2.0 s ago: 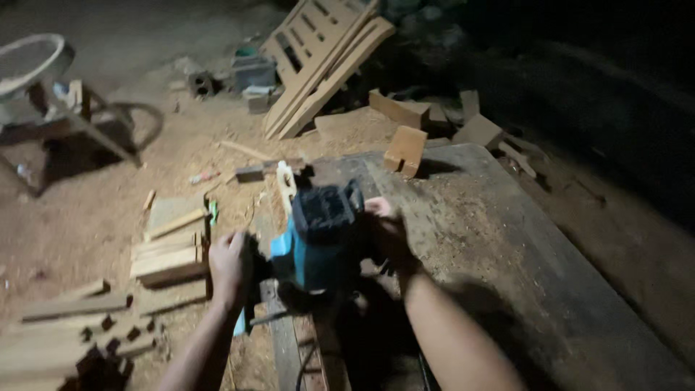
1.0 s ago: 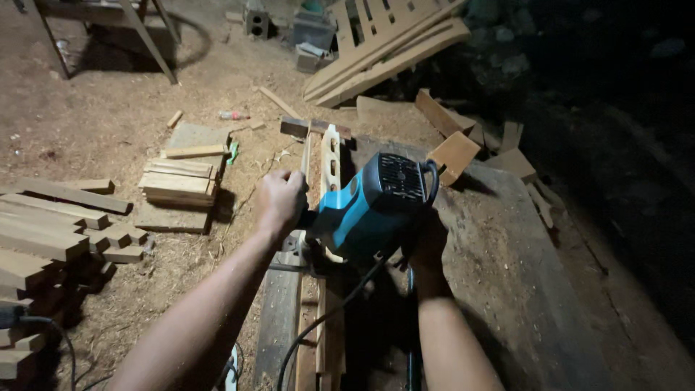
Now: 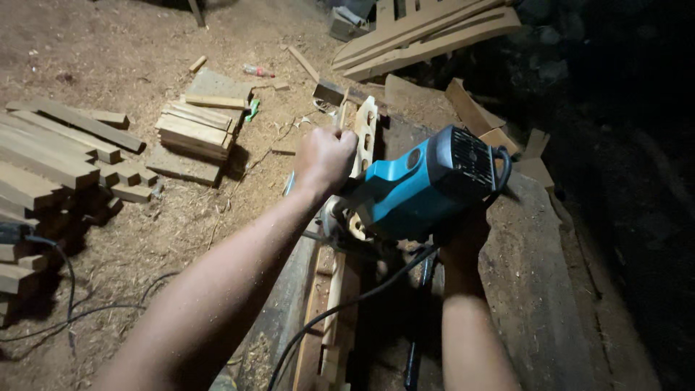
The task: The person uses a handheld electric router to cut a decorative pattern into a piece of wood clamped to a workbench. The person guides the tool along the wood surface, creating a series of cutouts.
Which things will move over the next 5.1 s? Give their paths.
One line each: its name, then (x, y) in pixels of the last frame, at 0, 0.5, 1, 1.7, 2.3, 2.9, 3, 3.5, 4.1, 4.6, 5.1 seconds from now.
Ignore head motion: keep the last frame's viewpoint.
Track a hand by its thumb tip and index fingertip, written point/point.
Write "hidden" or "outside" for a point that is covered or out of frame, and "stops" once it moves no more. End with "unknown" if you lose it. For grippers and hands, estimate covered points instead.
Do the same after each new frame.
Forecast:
blue and black electric router: (418, 193) (411, 198) (427, 193) (410, 192) (405, 182) (404, 181) (400, 196) (393, 192) (390, 207) (396, 192) (407, 198)
left hand: (349, 134)/(344, 142) (346, 138)/(341, 147) (357, 128)/(349, 138) (349, 136)/(343, 145) (345, 127)/(346, 142) (343, 140)/(338, 157) (345, 140)/(344, 157) (344, 139)/(342, 154) (343, 147)/(336, 158) (348, 147)/(346, 166) (350, 150)/(348, 165)
right hand: (446, 204)/(458, 190) (469, 206)/(463, 195) (463, 200)/(465, 191) (453, 201)/(459, 190) (466, 188)/(454, 194) (442, 205)/(439, 207) (448, 205)/(441, 206) (434, 198)/(436, 203) (439, 209)/(432, 216) (446, 214)/(443, 210) (446, 211)/(442, 213)

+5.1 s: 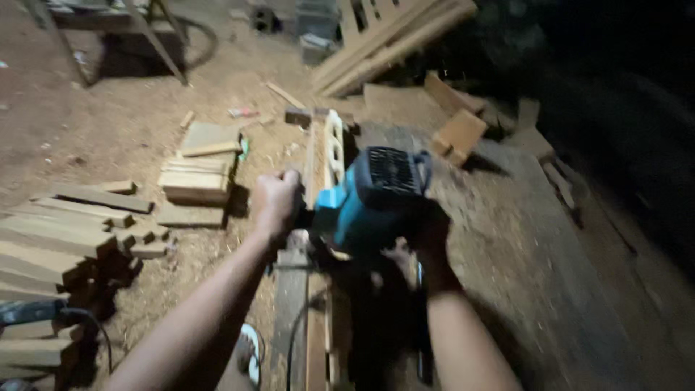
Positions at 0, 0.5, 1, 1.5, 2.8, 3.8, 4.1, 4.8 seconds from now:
blue and black electric router: (369, 206) (368, 210) (370, 202) (363, 214) (363, 210) (374, 195) stops
left hand: (292, 179)/(297, 193) (288, 175)/(294, 188) (290, 170)/(294, 184) (289, 175)/(294, 189) (289, 179)/(292, 192) (296, 166)/(285, 184) stops
right hand: (418, 207)/(414, 210) (418, 206)/(413, 207) (433, 194)/(423, 200) (418, 204)/(412, 211) (420, 204)/(411, 211) (440, 193)/(426, 192) (425, 200)/(430, 196) (425, 195)/(425, 188)

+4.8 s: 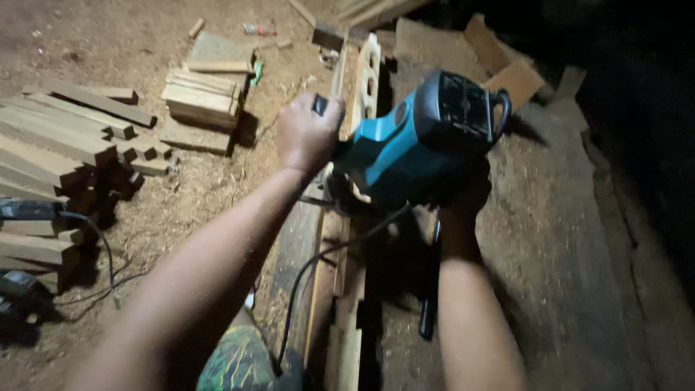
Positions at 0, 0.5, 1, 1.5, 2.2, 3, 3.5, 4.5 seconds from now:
blue and black electric router: (413, 148) (414, 150) (413, 146) (417, 144) (408, 147) (409, 154) (418, 158) (423, 159)
left hand: (340, 98)/(325, 117) (342, 107)/(327, 116) (338, 101)/(323, 114) (339, 101)/(323, 120) (334, 98)/(324, 112) (338, 113)/(327, 118) (348, 125)/(340, 126) (344, 116)/(331, 132)
right hand: (463, 163)/(464, 155) (452, 163)/(472, 154) (453, 158)/(470, 150) (459, 167)/(468, 153) (473, 157)/(458, 162) (475, 159)/(458, 159) (453, 172)/(449, 165) (483, 168)/(465, 163)

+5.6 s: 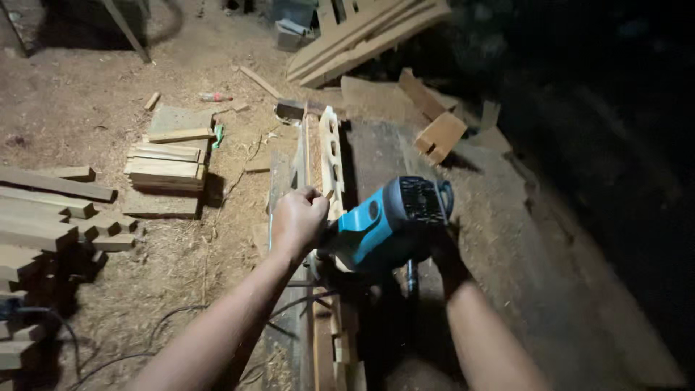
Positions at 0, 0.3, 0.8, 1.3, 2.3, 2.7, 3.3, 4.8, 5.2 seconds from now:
blue and black electric router: (386, 228) (395, 211) (378, 196) (395, 192) (381, 222) (383, 217) (381, 217) (391, 210) (393, 208)
left hand: (320, 196)/(319, 198) (318, 186)/(316, 188) (314, 183)/(311, 189) (328, 167)/(322, 179) (327, 188)/(326, 192) (327, 184)/(322, 185) (331, 185)/(326, 176) (326, 178)/(311, 168) (329, 174)/(320, 176)
right hand: (429, 214)/(425, 214) (439, 209)/(439, 210) (444, 181)/(445, 183) (431, 199)/(431, 202) (425, 207)/(426, 212) (425, 197)/(424, 205) (425, 204)/(422, 206) (429, 208)/(420, 207) (441, 199)/(434, 193)

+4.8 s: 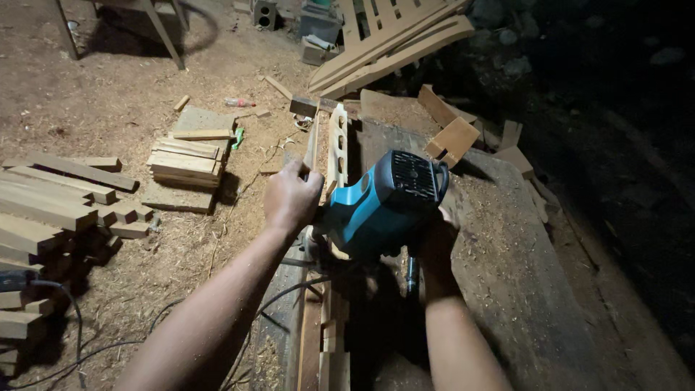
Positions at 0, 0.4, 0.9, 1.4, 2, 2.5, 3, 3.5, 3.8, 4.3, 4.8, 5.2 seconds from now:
blue and black electric router: (382, 209) (386, 207) (394, 200) (380, 210) (376, 211) (370, 202) (370, 211) (370, 208) (371, 211) (371, 206) (374, 206) (382, 209)
left hand: (314, 169)/(301, 160) (316, 164)/(309, 167) (320, 158)/(312, 163) (314, 169)/(310, 173) (314, 172)/(305, 173) (310, 167)/(303, 173) (312, 168)/(305, 173) (312, 173)/(305, 178) (312, 171)/(302, 177) (311, 167)/(304, 172) (311, 173)/(305, 177) (315, 173)/(308, 177)
right hand: (424, 210)/(415, 208) (439, 202)/(432, 196) (448, 192)/(433, 200) (411, 217)/(414, 210) (430, 207)/(422, 214) (417, 217)/(414, 206) (414, 214)/(417, 213) (415, 213)/(412, 210) (413, 217)/(424, 200) (409, 218)/(418, 205) (415, 208)/(412, 212) (421, 212)/(422, 205)

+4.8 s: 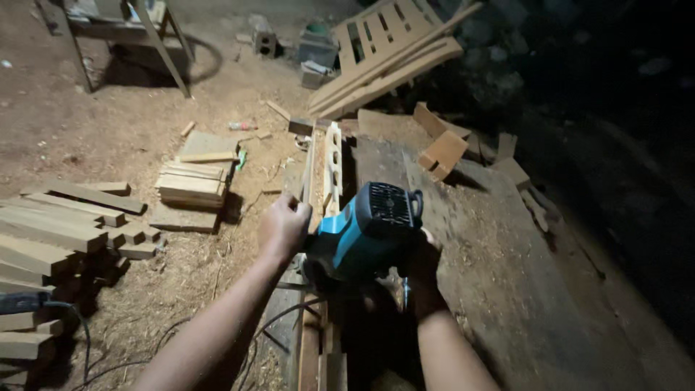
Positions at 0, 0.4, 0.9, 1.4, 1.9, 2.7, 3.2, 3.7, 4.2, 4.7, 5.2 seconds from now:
blue and black electric router: (365, 235) (372, 236) (368, 242) (372, 232) (370, 236) (371, 234) (381, 222) (385, 218) (384, 212) stops
left hand: (303, 206)/(298, 210) (306, 205)/(301, 210) (304, 207)/(298, 211) (307, 206)/(300, 211) (306, 202)/(300, 205) (305, 202)/(302, 205) (303, 198)/(298, 197) (302, 194)/(298, 194) (304, 191)/(300, 189) stops
right hand: (406, 235)/(403, 240) (410, 238)/(411, 231) (418, 240)/(410, 241) (415, 236)/(410, 236) (421, 227)/(411, 231) (426, 236)/(413, 226) (410, 241)/(417, 229) (415, 221)/(421, 211) (417, 219)/(420, 211) (419, 216)/(420, 209) (422, 214)/(416, 212)

